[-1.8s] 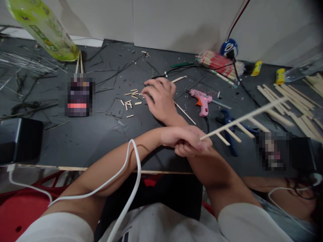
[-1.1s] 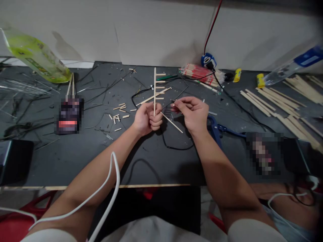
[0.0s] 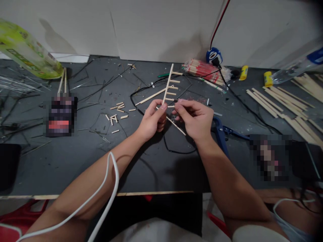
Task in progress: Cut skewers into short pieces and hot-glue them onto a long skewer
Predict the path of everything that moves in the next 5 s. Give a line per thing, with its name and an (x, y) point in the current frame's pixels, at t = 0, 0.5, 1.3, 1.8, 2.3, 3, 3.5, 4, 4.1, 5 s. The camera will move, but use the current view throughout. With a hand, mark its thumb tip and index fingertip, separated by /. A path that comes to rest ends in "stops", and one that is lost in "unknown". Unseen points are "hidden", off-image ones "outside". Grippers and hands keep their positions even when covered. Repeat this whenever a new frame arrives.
long wooden skewer with short rungs: (168, 86) (180, 93) (201, 120) (201, 122) (200, 121) (200, 120) (201, 121) (197, 117) (197, 117) (200, 119)
short wooden skewer piece: (172, 106) (188, 99) hidden hidden hidden hidden hidden hidden hidden hidden
left hand: (169, 103)/(165, 108) (179, 117)/(171, 122) (187, 141)/(177, 143) stops
right hand: (176, 105)/(176, 105) (202, 94)/(190, 97) (209, 102)/(204, 108) (219, 113)/(207, 116) (210, 101)/(203, 107) (218, 114)/(200, 116) (217, 111)/(202, 117) (217, 110)/(206, 113) (217, 111)/(205, 114) (216, 111)/(201, 116)

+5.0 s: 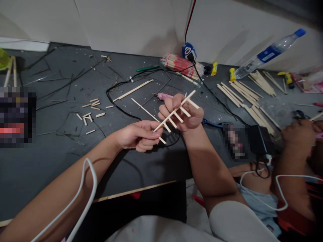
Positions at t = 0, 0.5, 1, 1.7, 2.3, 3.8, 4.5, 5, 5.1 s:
long wooden skewer with short rungs: (175, 111) (171, 107) (141, 86) (141, 85) (146, 85) (129, 82) (130, 82) (124, 81) (122, 82)
short wooden skewer piece: hidden hidden hidden (163, 97) hidden (150, 101) (150, 102) (146, 101) (145, 102)
left hand: (162, 135)/(153, 137) (159, 133)/(151, 134) (150, 105)/(144, 114) (149, 103)/(147, 114) (149, 107)/(142, 119) (149, 101)/(146, 105) (151, 104)/(147, 106) (146, 102)/(143, 104) (144, 102)/(142, 104)
right hand: (186, 102)/(175, 108) (182, 95)/(175, 102) (157, 100)/(156, 98) (167, 93)/(168, 98) (162, 97)/(163, 101) (153, 100)/(152, 99) (153, 101)/(154, 101) (188, 81)/(189, 96) (173, 94)/(182, 105)

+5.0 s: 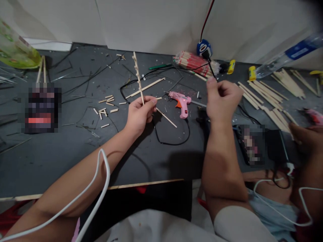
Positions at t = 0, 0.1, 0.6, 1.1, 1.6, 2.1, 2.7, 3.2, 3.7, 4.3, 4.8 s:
long wooden skewer with short rungs: (139, 79) (138, 79) (131, 76) (127, 75) (133, 74) stops
short wooden skewer piece: (158, 99) (157, 100) (153, 97) (151, 93) (153, 92) stops
pink hot glue gun: (181, 101) (181, 101) (179, 99) (206, 79) (199, 89) (189, 95) (186, 97) stops
left hand: (159, 100)/(156, 102) (157, 100)/(155, 102) (153, 97)/(150, 99) (150, 93)/(147, 96) (155, 94)/(155, 96) stops
right hand: (203, 80)/(203, 95) (186, 93)/(195, 104) (176, 109)/(185, 113) (195, 92)/(193, 92) (187, 95)/(184, 104) (173, 103)/(177, 108) (169, 106)/(177, 112) (169, 106)/(177, 111) (169, 107)/(176, 111) (171, 109)/(177, 114) (171, 109)/(177, 114)

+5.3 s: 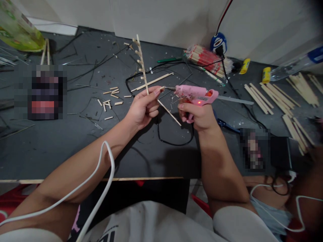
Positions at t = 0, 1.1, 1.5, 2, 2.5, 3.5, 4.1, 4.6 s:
long wooden skewer with short rungs: (143, 65) (144, 65) (145, 66) (144, 66) (143, 66) (153, 73) (151, 72) (113, 50)
short wooden skewer piece: (162, 89) (163, 89) (164, 89) (162, 90) (161, 89) (168, 95) (168, 95) (135, 68)
pink hot glue gun: (196, 95) (197, 95) (198, 95) (196, 95) (197, 95) (216, 92) (281, 85) (221, 85)
left hand: (162, 89)/(162, 92) (164, 90)/(162, 94) (163, 91)/(162, 94) (162, 91)/(162, 94) (161, 90)/(161, 95) (168, 96)/(168, 99) (167, 96)/(166, 98) (137, 71)/(140, 77)
right hand: (178, 106)/(185, 112) (178, 106)/(185, 113) (179, 106)/(185, 112) (178, 107)/(185, 113) (178, 105)/(185, 112) (211, 102)/(199, 109) (321, 95)/(262, 102) (208, 87)/(210, 94)

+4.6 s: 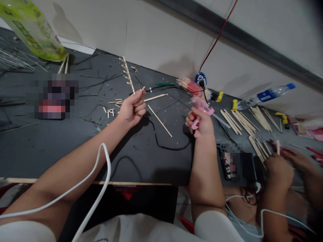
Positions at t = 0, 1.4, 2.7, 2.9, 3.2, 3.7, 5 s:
long wooden skewer with short rungs: (129, 75) (158, 93) (164, 91) (167, 92) (168, 93) (169, 94) (169, 96)
short wooden skewer piece: (143, 89) (168, 112) stops
pink hot glue gun: (201, 108) hidden (184, 110) stops
left hand: (143, 91)/(145, 95) (167, 112)/(165, 118) (162, 107)/(159, 118) (163, 108)/(161, 119) (164, 109)/(160, 120) (165, 109)/(160, 120) (167, 110)/(160, 121)
right hand: (193, 109)/(194, 113) (167, 115)/(169, 110) (170, 110)/(170, 109) (171, 110)/(170, 110) (171, 110)/(170, 111) stops

